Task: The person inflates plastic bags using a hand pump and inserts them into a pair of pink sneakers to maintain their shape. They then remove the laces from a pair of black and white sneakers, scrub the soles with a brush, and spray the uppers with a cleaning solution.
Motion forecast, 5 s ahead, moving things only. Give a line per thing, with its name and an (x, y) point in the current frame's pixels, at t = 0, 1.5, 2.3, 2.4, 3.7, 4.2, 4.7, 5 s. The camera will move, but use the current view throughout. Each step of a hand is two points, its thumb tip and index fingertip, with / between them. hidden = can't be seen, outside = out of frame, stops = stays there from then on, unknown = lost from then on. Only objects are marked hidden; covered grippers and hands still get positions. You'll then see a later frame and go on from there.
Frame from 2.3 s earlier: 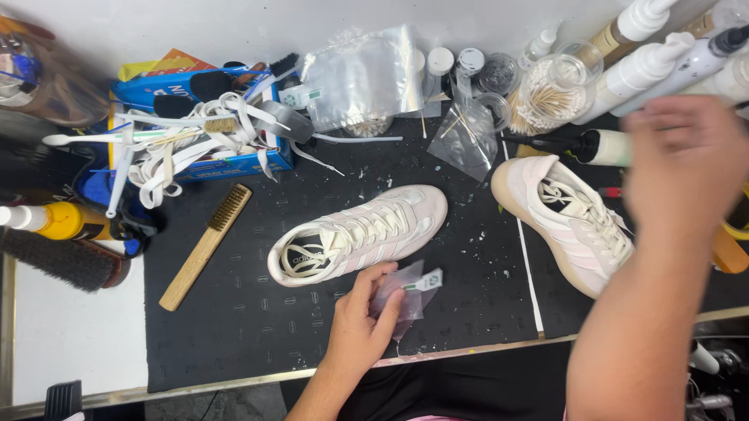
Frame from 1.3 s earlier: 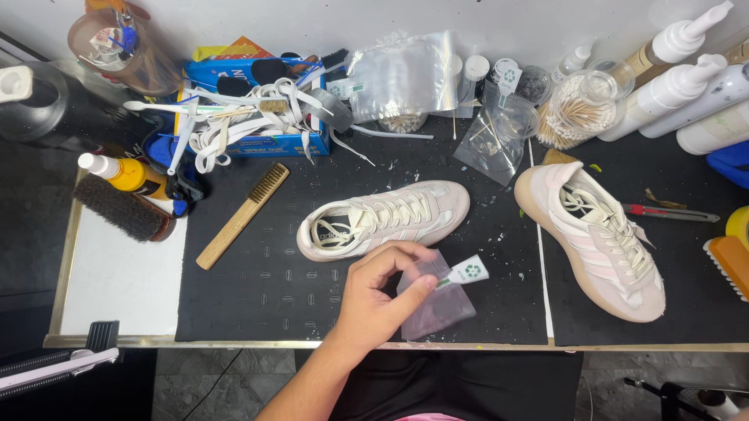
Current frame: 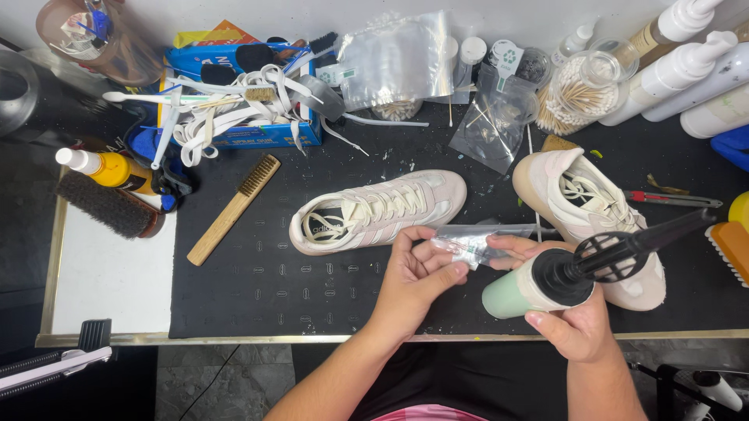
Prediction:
mint green hand pump: (562, 278) (500, 327) (497, 330) (497, 331) (485, 342) (487, 340) (485, 347) (485, 350)
clear inflatable plastic bag: (477, 244) (488, 209) (484, 212) (485, 210) (501, 206) (512, 211) (510, 219) (512, 231)
left hand: (456, 265)/(436, 235) (457, 209)/(461, 199) (453, 191)/(460, 201) (461, 203)/(466, 203) (492, 246)/(481, 215) (497, 247)/(488, 219) (498, 264)/(483, 236) (496, 274)/(479, 236)
right hand: (530, 311)/(526, 254) (495, 337)/(489, 301) (496, 337)/(484, 301) (496, 339)/(484, 302) (516, 245)/(508, 243) (516, 251)/(510, 243) (514, 263)/(506, 253) (512, 271)/(505, 262)

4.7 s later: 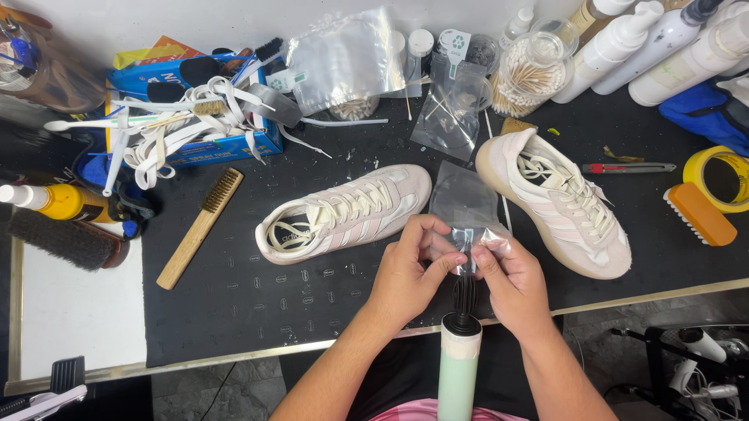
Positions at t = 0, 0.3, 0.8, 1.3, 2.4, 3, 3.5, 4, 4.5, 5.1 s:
mint green hand pump: (461, 339) (462, 342) (460, 340) (464, 340) (375, 308) (374, 284) (364, 290) (362, 279) (366, 284) (372, 293)
clear inflatable plastic bag: (468, 210) (472, 222) (475, 234) (469, 227) (605, 126) (489, 142) (476, 149) (476, 157) (465, 159) (466, 155)
left hand: (461, 256)/(443, 231) (460, 266)/(440, 231) (462, 253)/(441, 215) (465, 261)/(445, 216) (364, 351)/(351, 312) (364, 337)/(359, 319) (353, 346)/(354, 334) (346, 331)/(348, 316) (348, 338)/(354, 327) (357, 344)/(369, 328)
right hand: (479, 253)/(471, 244) (478, 260)/(471, 253) (479, 251)/(473, 251) (485, 254)/(465, 243) (547, 124)/(537, 188) (454, 178)/(445, 220) (416, 190)/(417, 232) (422, 182)/(416, 225) (417, 186)/(414, 226) (417, 192)/(416, 231)

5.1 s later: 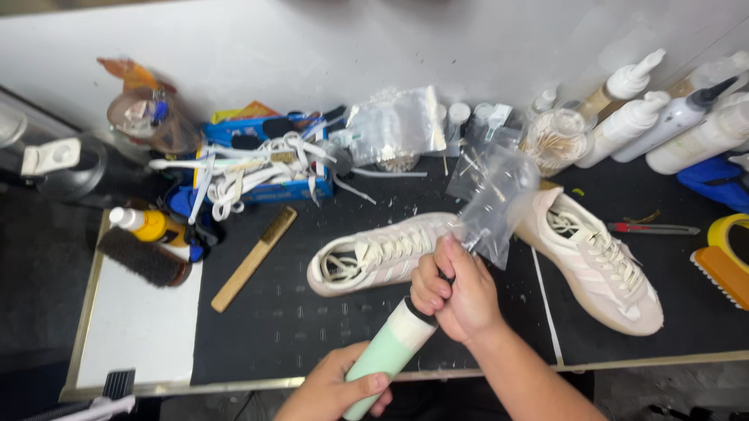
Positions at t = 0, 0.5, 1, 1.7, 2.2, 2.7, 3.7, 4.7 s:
pink and white sneaker: (384, 254) (384, 254) (384, 254) (387, 261) (403, 254) (390, 264) (393, 259) (389, 252)
mint green hand pump: (410, 324) (435, 391) (444, 377) (676, 258) (627, 254) stops
clear inflatable plastic bag: (496, 206) (427, 244) (263, 208) (328, 324) (380, 260) (448, 245) (423, 222) (465, 291)
left hand: (388, 376)/(397, 364) (437, 252)/(433, 223) (262, 214)/(262, 176) (319, 316)/(324, 295) (372, 279)/(363, 244) (365, 317)/(360, 294) (415, 320)/(432, 324) (409, 278)/(406, 255)
right hand: (450, 236)/(449, 270) (406, 305)/(422, 332) (423, 329)/(424, 330) (668, 223)/(675, 199) (605, 227)/(625, 199) (453, 279)/(460, 225) (441, 244)/(441, 215) (466, 311)/(482, 273)

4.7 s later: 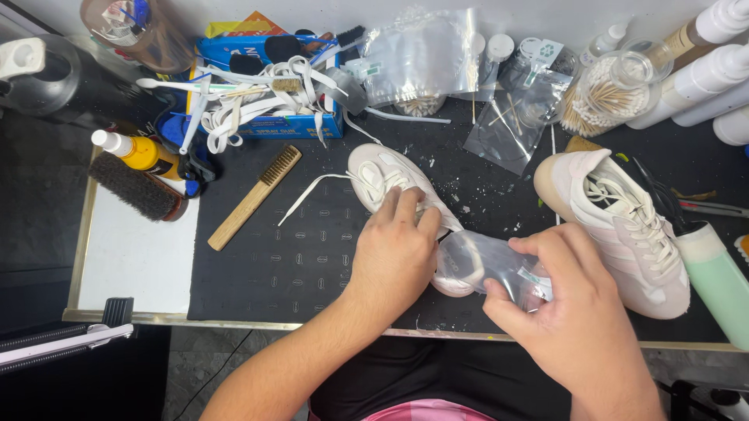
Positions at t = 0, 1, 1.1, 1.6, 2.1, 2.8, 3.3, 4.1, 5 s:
pink and white sneaker: (410, 210) (413, 209) (414, 210) (418, 213) (418, 213) (421, 224) (427, 224) (428, 225) (442, 237)
clear inflatable plastic bag: (494, 265) (463, 260) (473, 272) (458, 265) (460, 288) (464, 287) (445, 289) hidden hidden
left hand: (428, 242)/(429, 216) (441, 233)/(424, 220) (441, 234)/(423, 232) (444, 238)/(435, 217) (444, 240)/(457, 224) (447, 248)/(449, 241) (452, 245)/(456, 236) (449, 264)/(450, 232) (472, 293)/(454, 287)
right hand: (491, 287)/(518, 248) (443, 274)/(477, 244) (470, 288)/(480, 254) (457, 281)/(475, 257) (498, 283)/(482, 262) (495, 307)/(473, 269) (467, 308)/(460, 288) (444, 271)/(455, 217) (487, 242)/(456, 220)

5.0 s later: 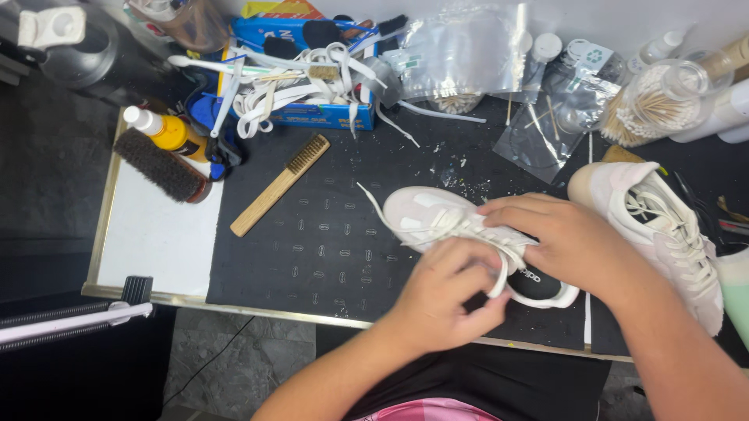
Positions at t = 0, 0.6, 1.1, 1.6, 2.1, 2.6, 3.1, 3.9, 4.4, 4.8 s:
pink and white sneaker: (474, 240) (465, 225) (456, 226) (447, 228) (448, 230) (456, 231) (483, 229) (465, 230) (474, 192) (447, 192)
left hand: (506, 300)/(489, 294) (416, 257)/(398, 178) (412, 248)/(401, 180) (409, 252)/(399, 184) (410, 253)/(402, 184) (398, 236)/(399, 188) (424, 245)/(428, 193) (362, 264)/(318, 199) (425, 240)/(414, 226) (470, 264)/(455, 235)
right hand: (519, 247)/(488, 223) (546, 241)/(543, 211) (518, 230)/(503, 203) (507, 228)/(486, 205) (491, 237)/(477, 204) (514, 294)/(519, 222) (541, 277)/(552, 241) (505, 271)/(540, 228) (502, 246)/(550, 216) (470, 251)/(507, 219)

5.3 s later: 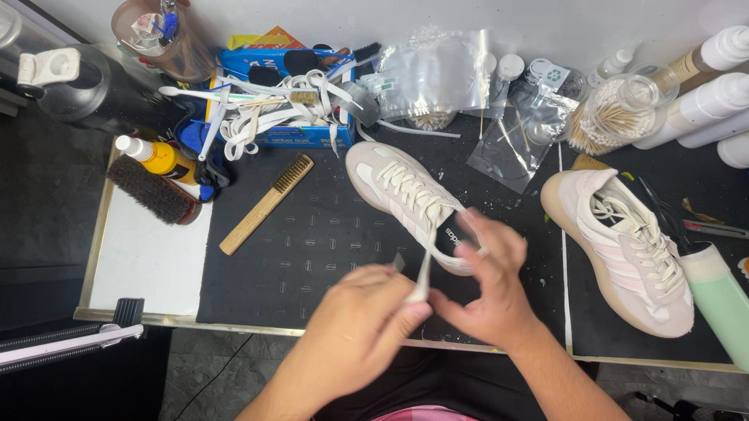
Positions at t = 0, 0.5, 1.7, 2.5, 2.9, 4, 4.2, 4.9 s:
pink and white sneaker: (412, 203) (412, 203) (424, 202) (361, 211) (361, 223) stops
mint green hand pump: (702, 264) (702, 264) (702, 264) (702, 264) (702, 264) (702, 264) (742, 278) (648, 328)
clear inflatable plastic bag: (522, 136) (522, 136) (522, 136) (527, 137) (521, 133) (513, 285) (500, 289) (511, 230)
left hand: (424, 308)/(403, 309) (380, 233)/(390, 219) (484, 279)/(461, 258) (374, 250)/(327, 203) (410, 270)/(399, 249) (466, 244)/(464, 242) (471, 246)/(466, 223) (465, 240)/(474, 227)
right hand: (431, 288)/(459, 243) (527, 254)/(526, 238) (481, 273)/(487, 221) (500, 184)/(534, 141) (516, 165)/(539, 138) (680, 293)/(667, 277) (743, 287)/outside (669, 334)/(661, 297)

